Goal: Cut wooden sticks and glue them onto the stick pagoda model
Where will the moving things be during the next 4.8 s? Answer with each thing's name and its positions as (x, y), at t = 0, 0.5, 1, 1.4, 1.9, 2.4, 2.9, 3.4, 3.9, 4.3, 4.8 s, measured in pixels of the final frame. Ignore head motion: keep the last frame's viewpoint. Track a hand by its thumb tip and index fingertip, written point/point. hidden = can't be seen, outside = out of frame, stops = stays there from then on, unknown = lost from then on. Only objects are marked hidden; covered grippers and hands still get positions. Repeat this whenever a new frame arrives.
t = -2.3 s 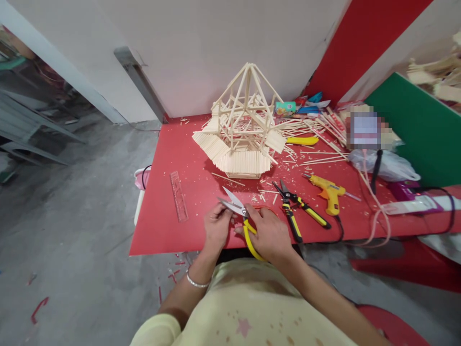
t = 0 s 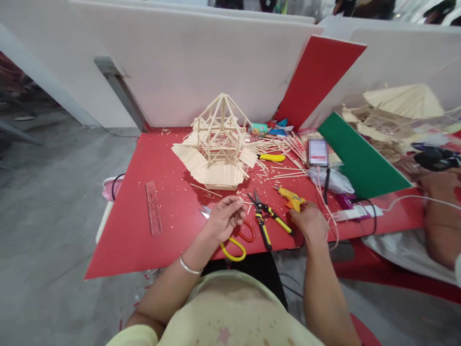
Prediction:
yellow hot glue gun: (292, 199) (295, 194) (299, 186) (294, 185) (287, 173) (270, 168) (268, 167) (268, 168) (272, 168) (270, 170) (270, 173)
short wooden stick piece: (242, 201) (246, 187) (244, 181) (244, 180) (246, 181) (243, 183) stops
left hand: (242, 202)/(240, 202) (246, 187)/(243, 187) (244, 182)/(242, 181) (243, 182)/(242, 181) (246, 187)/(245, 187) (243, 188)/(243, 190) stops

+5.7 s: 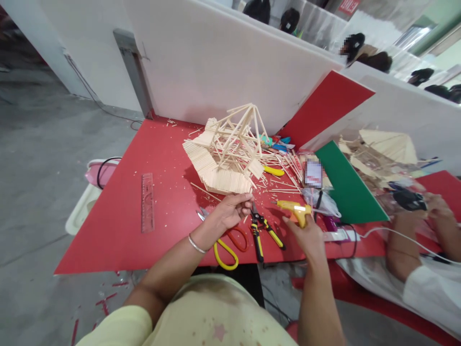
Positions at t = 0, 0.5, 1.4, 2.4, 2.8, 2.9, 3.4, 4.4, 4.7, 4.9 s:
yellow hot glue gun: (296, 209) (287, 216) (291, 221) stops
right hand: (286, 218)/(296, 223) (287, 220)/(294, 217) (259, 203)/(253, 190) (257, 203)/(252, 189) (257, 202)/(252, 188) (256, 203)/(252, 188) (265, 208)/(259, 197) (261, 207)/(256, 193) (258, 205)/(253, 189) (256, 204)/(252, 188)

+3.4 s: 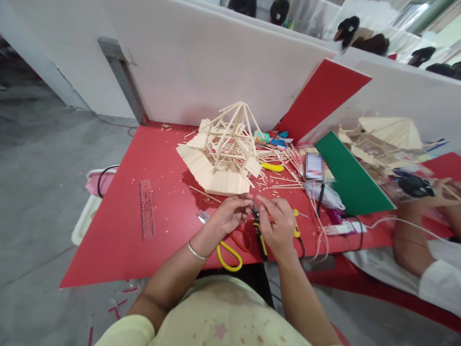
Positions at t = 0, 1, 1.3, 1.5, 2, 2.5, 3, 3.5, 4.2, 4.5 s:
left hand: (253, 203)/(253, 199) (247, 201)/(252, 198) (247, 201)/(248, 200) (247, 201)/(248, 200) (248, 202)/(252, 195) (219, 209)/(213, 224) (217, 218)/(217, 216) (221, 218)/(223, 219) (239, 220)/(236, 217) (241, 216)/(236, 218)
right hand: (264, 209)/(257, 197) (260, 207)/(254, 193) (257, 205)/(251, 189) (255, 204)/(250, 189) (260, 208)/(257, 191) (258, 225)/(255, 223) (248, 224)/(247, 225) (236, 221)/(236, 221) (240, 219)/(235, 223) (246, 224)/(242, 222)

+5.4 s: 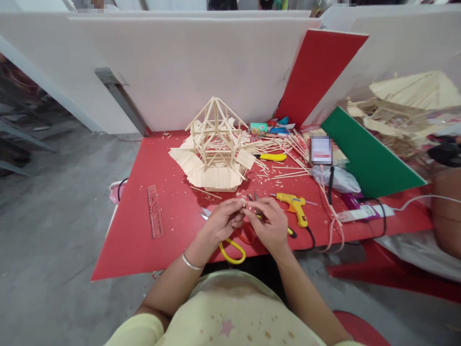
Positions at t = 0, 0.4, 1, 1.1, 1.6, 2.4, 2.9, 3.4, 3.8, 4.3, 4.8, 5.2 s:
yellow hot glue gun: (293, 204) (293, 204) (293, 204) (293, 204) (293, 204) (293, 204) (293, 204) (293, 204) (292, 202) (299, 201) (289, 188) (276, 170)
short wooden stick piece: (244, 204) (246, 200) (243, 185) (240, 183) (240, 181) (241, 181) (241, 181) (243, 183) (254, 195) (249, 194) stops
left hand: (244, 202)/(244, 208) (245, 201)/(245, 205) (235, 184)/(240, 188) (236, 181)/(239, 188) (239, 179)/(238, 184) (238, 179)/(238, 185) (240, 181)/(239, 184) (241, 181)/(241, 183) (254, 196)/(253, 201) (250, 197)/(248, 201) (248, 199)/(247, 202) (246, 198)/(244, 199)
right hand: (249, 211)/(248, 204) (253, 209)/(248, 203) (247, 195)/(245, 188) (246, 193)/(243, 185) (245, 189)/(241, 181) (246, 189)/(241, 181) (246, 189)/(241, 181) (259, 199)/(257, 189) (298, 217)/(308, 208) (300, 213)/(304, 208) unknown

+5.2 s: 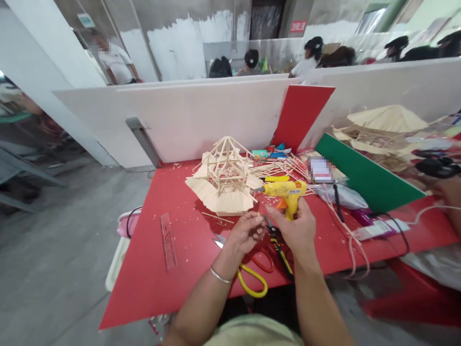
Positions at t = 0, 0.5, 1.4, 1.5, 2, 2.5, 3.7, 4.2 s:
yellow hot glue gun: (287, 192) (316, 219) (335, 188) (330, 186) (313, 179) (315, 180) (283, 178) (290, 173)
short wooden stick piece: (261, 217) (269, 224) (264, 222) (262, 223) (261, 219) stops
left hand: (262, 220)/(259, 222) (269, 227)/(263, 228) (266, 227)/(260, 227) (265, 227)/(260, 226) (262, 224)/(258, 223) (263, 223)/(259, 224) (257, 223)/(255, 224) (259, 222)/(258, 225)
right hand: (268, 207)/(284, 208) (284, 223)/(295, 227) (295, 198)/(310, 194) (297, 193)/(313, 190) (292, 187)/(298, 182) (288, 192)/(299, 182) (285, 184)/(286, 171) (289, 180)/(292, 169)

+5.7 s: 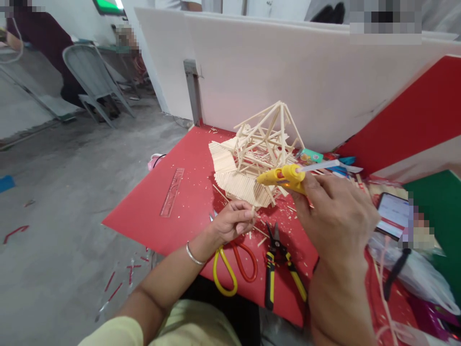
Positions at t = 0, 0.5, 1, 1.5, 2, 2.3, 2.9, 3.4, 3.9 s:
yellow hot glue gun: (285, 178) (280, 178) (273, 177) (267, 178) (269, 180) (268, 178) (268, 178) (273, 179) (276, 179)
right hand: (300, 192)/(296, 173) (291, 187)/(294, 173) (283, 185)/(287, 173) (279, 188)/(282, 177) (279, 191)/(283, 182) (277, 188)/(281, 180) (279, 190)/(281, 179) (281, 190)/(285, 178) (287, 192)/(291, 178)

